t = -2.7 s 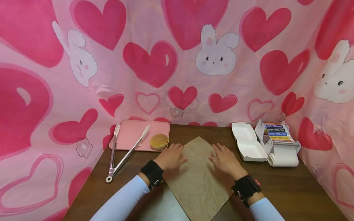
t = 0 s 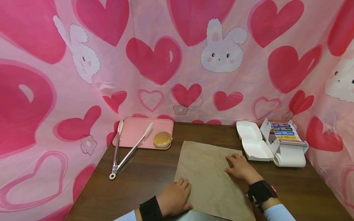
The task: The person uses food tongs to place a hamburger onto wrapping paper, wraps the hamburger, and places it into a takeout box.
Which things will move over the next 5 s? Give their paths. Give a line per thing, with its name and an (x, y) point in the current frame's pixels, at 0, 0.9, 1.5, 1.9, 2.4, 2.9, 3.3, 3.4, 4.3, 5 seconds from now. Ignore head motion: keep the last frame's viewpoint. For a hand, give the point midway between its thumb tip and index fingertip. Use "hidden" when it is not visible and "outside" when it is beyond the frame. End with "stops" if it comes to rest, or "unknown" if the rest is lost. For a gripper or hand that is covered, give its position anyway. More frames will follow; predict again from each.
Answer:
metal food tongs with white tips: (126, 149) (126, 149) (126, 149) (127, 146) (128, 145) (126, 144) (134, 141) (139, 144) (142, 151) (144, 150)
left hand: (190, 199) (191, 202) (140, 151) (121, 155) (120, 157) (117, 151) (124, 149) (129, 150) (131, 156) (133, 156)

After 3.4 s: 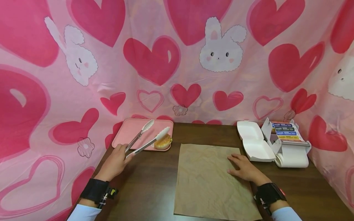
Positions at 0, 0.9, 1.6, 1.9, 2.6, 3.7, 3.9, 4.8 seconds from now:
metal food tongs with white tips: (137, 146) (140, 153) (142, 152) (151, 155) (174, 167) (184, 174) (184, 174) (164, 158)
sesame bun hamburger: (163, 142) (162, 141) (165, 138) (177, 141) (199, 159) (211, 168) stops
left hand: (127, 152) (129, 158) (132, 158) (140, 162) (160, 173) (172, 177) (172, 176) (152, 163)

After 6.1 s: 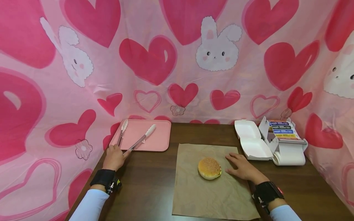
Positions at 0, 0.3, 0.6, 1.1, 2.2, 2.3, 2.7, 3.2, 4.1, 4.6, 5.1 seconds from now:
sesame bun hamburger: (209, 168) (209, 168) (209, 168) (209, 168) (206, 167) (205, 167) (202, 166) stops
brown wrapping paper: (211, 182) (211, 182) (211, 182) (211, 182) (207, 181) (206, 180) (203, 179) (201, 177) (199, 176) stops
left hand: (120, 153) (119, 154) (122, 152) (177, 176) (182, 194) (180, 192) (176, 181) (176, 170) (176, 169) (188, 144) (192, 139)

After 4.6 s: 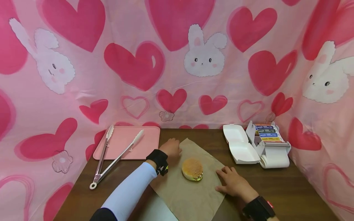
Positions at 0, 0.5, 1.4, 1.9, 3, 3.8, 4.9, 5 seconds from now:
left hand: (177, 150) (182, 145) (190, 144) (194, 170) (196, 177) stops
right hand: (214, 182) (214, 182) (214, 182) (214, 182) (214, 182) (216, 182) outside outside

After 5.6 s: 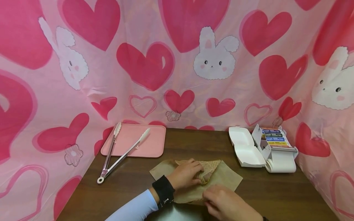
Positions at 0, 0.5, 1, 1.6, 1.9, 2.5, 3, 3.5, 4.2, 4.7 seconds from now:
brown wrapping paper: (200, 184) (198, 175) (198, 171) (199, 174) (199, 174) (200, 174) (199, 173) (197, 173) (197, 173) (202, 174)
left hand: (201, 179) (197, 170) (194, 157) (196, 176) (193, 176) (193, 175) (192, 175) (190, 172) (190, 174) (199, 174)
right hand: (205, 207) (202, 165) (200, 156) (198, 159) (197, 162) (203, 175) stops

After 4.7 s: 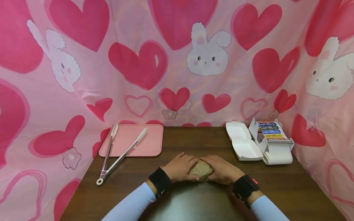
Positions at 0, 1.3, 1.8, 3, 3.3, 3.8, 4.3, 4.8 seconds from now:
brown wrapping paper: (200, 170) (202, 170) (195, 168) (196, 170) (196, 171) (192, 172) (188, 171) (182, 171)
left hand: (197, 171) (197, 172) (195, 169) (194, 169) (193, 169) (185, 172) (172, 169) (150, 180)
right hand: (201, 171) (214, 162) (193, 169) (197, 165) (197, 168) (195, 170) stops

